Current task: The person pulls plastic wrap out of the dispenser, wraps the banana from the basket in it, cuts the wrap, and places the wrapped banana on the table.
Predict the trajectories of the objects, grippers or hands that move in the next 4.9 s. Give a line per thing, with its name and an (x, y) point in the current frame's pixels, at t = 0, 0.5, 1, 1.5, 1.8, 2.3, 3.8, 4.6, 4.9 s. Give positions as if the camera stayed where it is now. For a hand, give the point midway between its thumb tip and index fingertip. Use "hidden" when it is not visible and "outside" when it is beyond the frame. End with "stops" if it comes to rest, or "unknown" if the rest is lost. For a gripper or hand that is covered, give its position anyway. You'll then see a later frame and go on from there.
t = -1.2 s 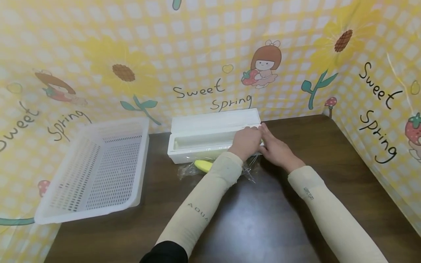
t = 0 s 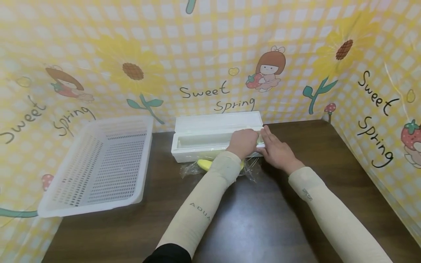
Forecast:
left hand: (248, 145) (241, 144) (232, 144) (223, 146) (219, 146) (215, 146) (203, 148) (194, 149) (191, 149)

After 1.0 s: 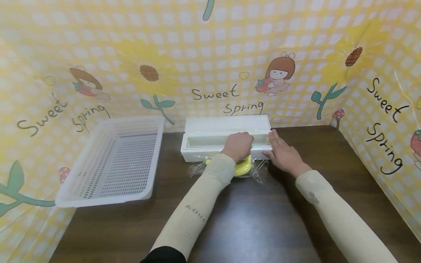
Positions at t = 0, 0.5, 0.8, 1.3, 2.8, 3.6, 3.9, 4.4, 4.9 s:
left hand: (241, 146) (231, 147) (228, 146) (223, 147) (212, 149) (203, 149) (200, 149) (194, 148) (192, 147)

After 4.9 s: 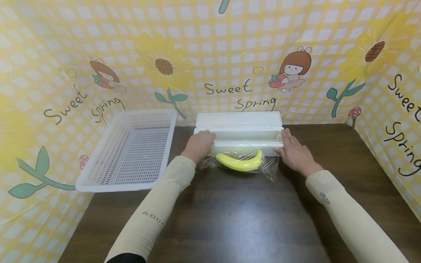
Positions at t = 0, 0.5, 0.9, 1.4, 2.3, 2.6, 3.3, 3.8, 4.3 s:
yellow banana bunch: (239, 164) (239, 164) (239, 164) (239, 164) (239, 164) (239, 164) (239, 172) (238, 173) (237, 175)
clear plastic wrap sheet: (241, 158) (241, 158) (241, 158) (241, 158) (241, 158) (242, 158) (238, 164) (234, 169) (233, 174)
left hand: (203, 142) (196, 143) (193, 143) (190, 143) (195, 144) (197, 147) (197, 152) (194, 160) (198, 174)

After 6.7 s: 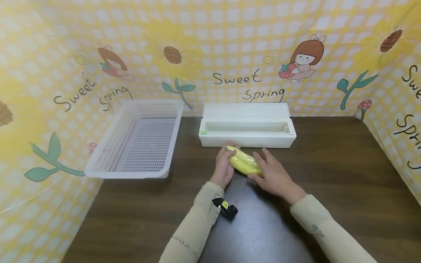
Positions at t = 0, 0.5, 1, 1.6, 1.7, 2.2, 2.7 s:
left hand: (229, 147) (218, 142) (238, 154) (235, 160) unknown
right hand: (244, 163) (247, 160) (246, 158) (241, 146) (242, 144) (248, 145) unknown

